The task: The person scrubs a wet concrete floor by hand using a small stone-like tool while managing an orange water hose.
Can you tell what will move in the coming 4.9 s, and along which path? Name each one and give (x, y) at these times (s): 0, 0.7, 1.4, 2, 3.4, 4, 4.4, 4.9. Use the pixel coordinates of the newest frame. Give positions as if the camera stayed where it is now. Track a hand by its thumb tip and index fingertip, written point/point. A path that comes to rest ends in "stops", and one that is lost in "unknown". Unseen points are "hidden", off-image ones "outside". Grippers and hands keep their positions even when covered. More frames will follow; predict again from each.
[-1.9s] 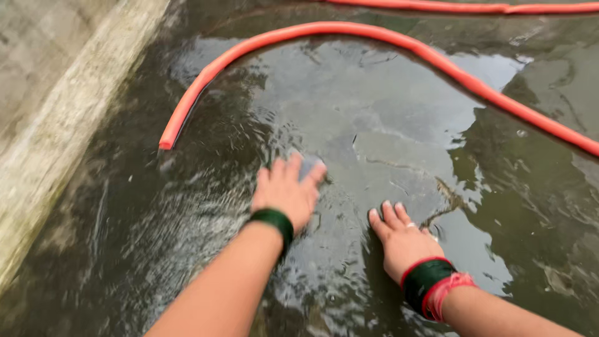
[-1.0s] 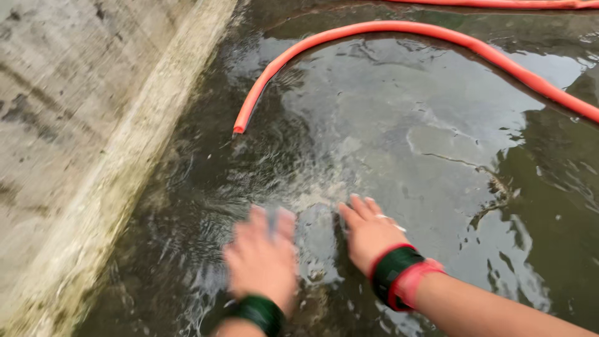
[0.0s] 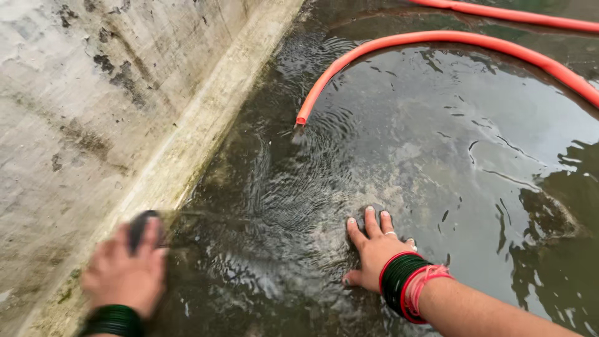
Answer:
dark grey oval scrubber: (140, 236) (179, 178) (182, 138) (193, 155) (208, 223) (116, 231) (25, 328) (145, 254)
left hand: (170, 249)/(162, 226) (205, 184)/(194, 158) (208, 147)/(198, 121) (214, 164)/(199, 142) (212, 228)/(202, 215) (147, 247)/(144, 212) (54, 333)/(58, 281) (164, 258)/(170, 223)
right hand: (344, 277)/(350, 216) (371, 260)/(368, 196) (360, 251)/(381, 190) (357, 252)/(375, 198) (327, 294)/(336, 246) (306, 336)/(322, 271) (309, 324)/(321, 267) outside/(261, 287)

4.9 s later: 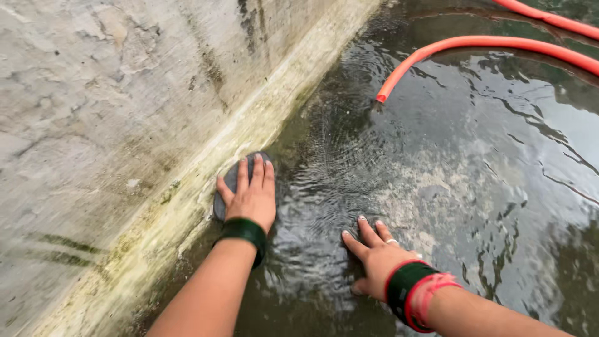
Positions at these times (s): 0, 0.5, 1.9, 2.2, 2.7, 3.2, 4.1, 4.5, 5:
dark grey oval scrubber: (243, 185) (224, 188) (402, 168) (454, 227) (507, 187) (479, 230) (463, 195) (450, 194) (387, 186)
left hand: (259, 192)/(266, 164) (249, 205)/(253, 174) (388, 183)/(393, 158) (441, 235)/(431, 199) (466, 198)/(442, 161) (466, 200)/(450, 167) (396, 206)/(380, 160) (388, 210)/(359, 175) (358, 242)/(325, 193)
right hand: (355, 292)/(343, 234) (367, 288)/(349, 232) (454, 287)/(437, 235) (452, 231)/(464, 204) (503, 214)/(501, 187) (481, 233)/(505, 214) (472, 221)/(448, 180) (468, 224)/(432, 187) (403, 198)/(375, 194)

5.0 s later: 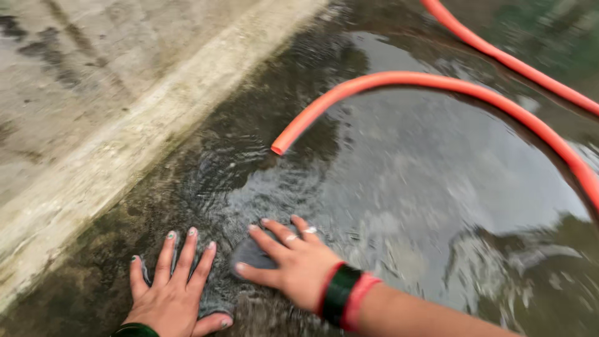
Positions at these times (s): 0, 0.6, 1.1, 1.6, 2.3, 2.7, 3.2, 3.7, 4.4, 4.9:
dark grey oval scrubber: (260, 259) (214, 233) (206, 235) hidden hidden hidden outside hidden hidden hidden
left hand: (228, 317)/(206, 247) outside outside unknown
right hand: (275, 278)/(242, 269) (228, 251)/(184, 240) (220, 258)/(177, 229) unknown

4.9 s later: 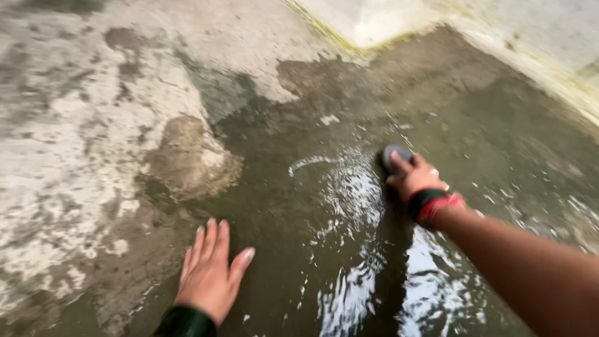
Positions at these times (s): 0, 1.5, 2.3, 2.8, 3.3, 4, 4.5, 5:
dark grey oval scrubber: (400, 164) (305, 240) (299, 251) (338, 228) (342, 236) (460, 215) (461, 213) (340, 265)
left hand: (246, 251)/(219, 221) (211, 288)/(191, 264) (297, 274)/(280, 242) (332, 241)/(316, 210) (336, 260)/(318, 221) (377, 278)/(350, 238) (367, 256)/(333, 225) (335, 257)/(301, 229)
right hand: (381, 169)/(390, 163) (312, 271)/(306, 244) (311, 270)/(305, 232) (330, 274)/(337, 225) (332, 275)/(338, 232) (455, 244)/(459, 206) (468, 221)/(454, 206) (354, 288)/(343, 267)

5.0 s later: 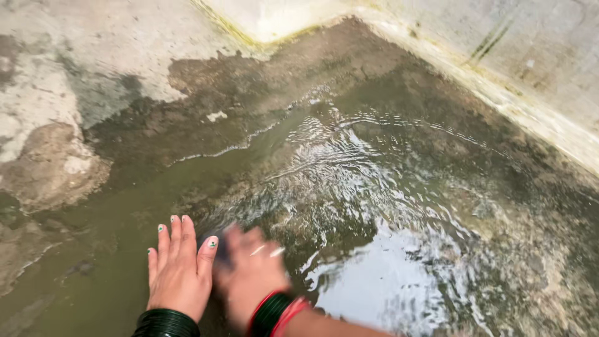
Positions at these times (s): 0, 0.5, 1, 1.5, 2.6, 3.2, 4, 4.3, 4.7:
dark grey oval scrubber: (221, 249) (451, 185) (327, 190) (304, 224) (190, 262) outside outside outside outside
left hand: (212, 240)/(184, 216) (266, 245)/(244, 216) (268, 247)/(243, 218) (270, 251)/(249, 222) (229, 281)/(209, 254) outside outside outside outside
right hand: (233, 270)/(226, 251) (431, 191)/(441, 170) (335, 221)/(320, 196) (315, 246)/(306, 215) (253, 201)/(256, 181) (170, 235)/(167, 213) (108, 293)/(93, 262) (142, 322)/(144, 277) outside/(92, 333)

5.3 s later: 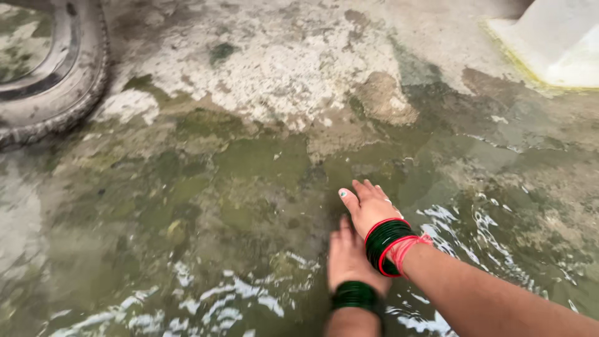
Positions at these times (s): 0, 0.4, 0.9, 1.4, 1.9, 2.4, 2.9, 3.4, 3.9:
dark grey oval scrubber: (202, 222) (140, 206) (268, 160) (392, 188) (223, 187) (256, 261) (446, 299) (200, 243) (408, 251)
left hand: (365, 241)/(344, 205) (189, 209)/(160, 185) (283, 176)/(267, 167) (380, 185)/(375, 168) (251, 200)/(232, 178) (278, 287)/(265, 252) (448, 309)/(437, 269) (223, 252)/(191, 244) (322, 238)/(304, 209)
right hand: (342, 193)/(355, 181) (327, 204)/(342, 188) (358, 184)/(376, 180) (404, 166)/(417, 167) (407, 188)/(414, 187) (408, 194)/(414, 191) (422, 195)/(424, 193) (419, 189)/(417, 188) (379, 258)/(400, 233)

